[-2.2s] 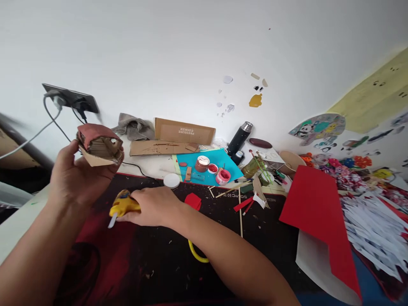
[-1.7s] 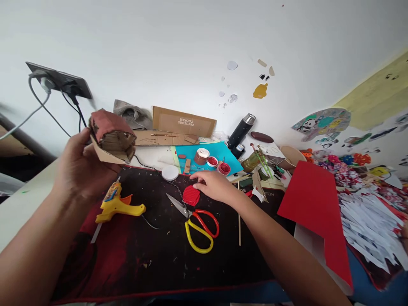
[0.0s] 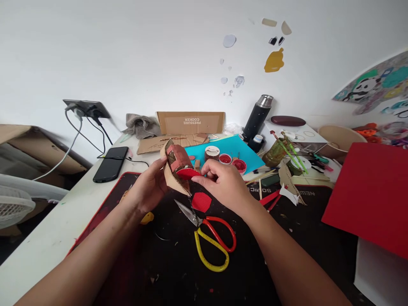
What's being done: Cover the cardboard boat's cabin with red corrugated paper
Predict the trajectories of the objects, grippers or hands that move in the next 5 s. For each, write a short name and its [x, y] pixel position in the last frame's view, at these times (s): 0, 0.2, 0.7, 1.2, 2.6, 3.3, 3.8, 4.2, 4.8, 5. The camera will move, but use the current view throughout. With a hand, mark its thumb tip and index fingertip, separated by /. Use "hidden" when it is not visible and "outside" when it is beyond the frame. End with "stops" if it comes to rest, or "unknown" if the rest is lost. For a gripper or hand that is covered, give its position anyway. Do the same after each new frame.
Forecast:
cardboard boat with reddish-brown cabin: [178, 167] [179, 169] [181, 172] [180, 173] [182, 176] [181, 175] [182, 177] stops
red corrugated paper piece: [187, 173] [186, 178] [187, 177] [184, 179] [184, 183] [185, 181] [188, 182] [191, 183] [193, 186] [193, 186]
left hand: [169, 158]/[179, 158] [171, 159]/[182, 160] [173, 161]/[183, 162] [172, 161]/[184, 166] [174, 163]/[186, 169] [174, 163]/[187, 168] [176, 164]/[188, 168] stops
right hand: [193, 178]/[203, 180] [191, 182]/[201, 184] [191, 180]/[202, 183] [188, 182]/[201, 184] [187, 186]/[200, 186] [189, 177]/[205, 183] [192, 173]/[207, 181] [193, 171]/[204, 181] [190, 176]/[202, 186] [191, 174]/[204, 185]

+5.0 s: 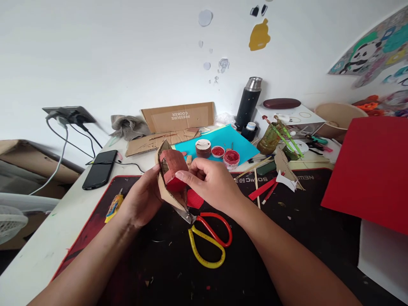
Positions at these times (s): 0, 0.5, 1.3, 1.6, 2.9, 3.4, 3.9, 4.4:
cardboard boat with reddish-brown cabin: [171, 174] [168, 173] [170, 172] [168, 169] [165, 169] [167, 171] stops
red corrugated paper piece: [177, 184] [170, 176] [174, 179] [178, 178] [168, 171] [169, 174] [170, 174] [172, 176]
left hand: [162, 164]/[177, 163] [157, 162]/[172, 164] [159, 162]/[175, 160] [158, 162]/[171, 160] [152, 161]/[168, 158] [156, 163]/[168, 163] [156, 163]/[171, 161] [158, 163]/[173, 163]
right hand: [174, 171]/[191, 181] [177, 165]/[195, 177] [175, 167]/[194, 179] [174, 173]/[194, 183] [180, 162]/[194, 174] [176, 168]/[192, 178] [181, 165]/[191, 173] [180, 167]/[190, 172]

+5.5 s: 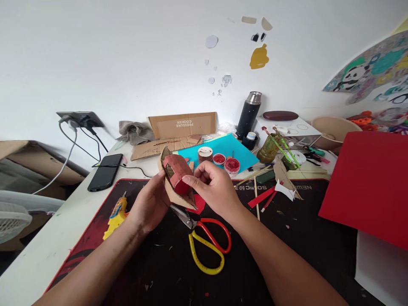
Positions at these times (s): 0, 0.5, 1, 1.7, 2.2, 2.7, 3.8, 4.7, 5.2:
left hand: [168, 169]/[181, 169] [166, 168]/[180, 166] [166, 169]/[171, 164] [169, 171]/[172, 169] [169, 170]/[172, 168] [169, 171]/[173, 168] [167, 171]/[177, 169] stops
right hand: [179, 176]/[196, 182] [177, 183]/[198, 186] [178, 189]/[191, 191] [178, 188]/[191, 191] [179, 187]/[191, 190] [178, 188]/[192, 191] [186, 185]/[194, 188] stops

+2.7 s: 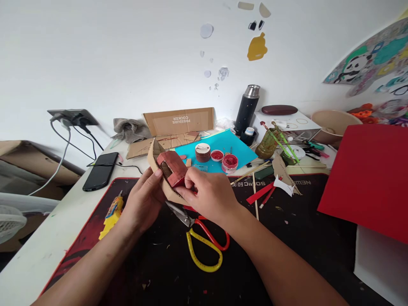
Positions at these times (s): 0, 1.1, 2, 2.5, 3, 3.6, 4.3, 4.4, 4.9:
red corrugated paper piece: [179, 183] [178, 181] [179, 181] [179, 181] [179, 181] [171, 173] [174, 176] stops
left hand: [164, 169]/[168, 165] [162, 168]/[173, 166] [163, 167]/[173, 168] [164, 168]/[172, 168] [163, 168]/[172, 168] [156, 163]/[165, 161] [157, 166]/[170, 163] stops
right hand: [174, 186]/[188, 188] [182, 183]/[191, 185] [183, 181]/[191, 183] [183, 182]/[190, 183] [183, 181]/[191, 184] [185, 170]/[195, 177] [188, 171]/[189, 170] [187, 171]/[188, 169] [186, 175]/[183, 173]

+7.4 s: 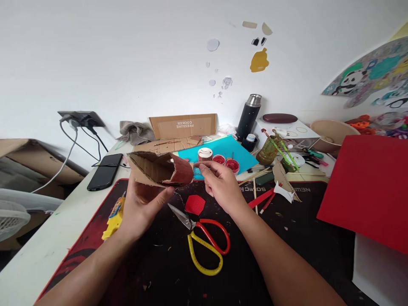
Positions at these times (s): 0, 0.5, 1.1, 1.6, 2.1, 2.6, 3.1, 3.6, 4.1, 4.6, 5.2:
cardboard boat with reddish-brown cabin: [163, 170] [168, 178] [167, 177] [169, 179] [173, 182] [160, 163] [172, 170] [176, 175] stops
red corrugated paper piece: hidden hidden hidden hidden hidden hidden [183, 176] [184, 182] [175, 181] [172, 182] [175, 184]
left hand: [175, 185]/[157, 162] [181, 194]/[161, 167] [179, 195]/[161, 169] [179, 195]/[163, 168] [180, 198]/[162, 167] [156, 170]/[156, 162] [164, 165]/[175, 162] [169, 170]/[178, 167] [162, 167]/[177, 169] [160, 167]/[176, 170] [165, 170]/[176, 173]
right hand: [196, 163]/[192, 168] [193, 165]/[196, 176] [195, 165]/[199, 177] [194, 166]/[200, 178] [193, 165]/[202, 181] [194, 163]/[199, 179] [189, 174]/[186, 172] [187, 178]/[184, 180] [192, 175]/[184, 176] [194, 173]/[186, 174] [185, 186]/[173, 182]

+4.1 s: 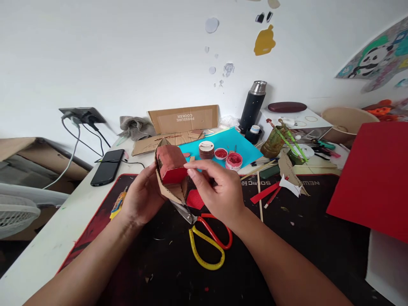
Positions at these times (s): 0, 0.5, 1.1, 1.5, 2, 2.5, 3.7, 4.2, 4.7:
cardboard boat with reddish-brown cabin: [171, 170] [170, 171] [174, 171] [174, 170] [174, 170] [166, 162] [166, 186] [187, 195] [183, 207]
left hand: [161, 161]/[176, 163] [158, 161]/[175, 164] [164, 164]/[176, 167] [163, 163]/[176, 166] [165, 163]/[174, 167] [158, 160]/[165, 157] [188, 206]/[162, 174] [173, 172]/[179, 161] [178, 177]/[196, 179]
right hand: [191, 169]/[182, 170] [192, 167]/[184, 168] [183, 180]/[171, 177] [184, 180]/[172, 174] [183, 181]/[171, 174] [182, 178]/[178, 173] [193, 159]/[196, 173] [199, 156]/[201, 167] [192, 162]/[194, 171]

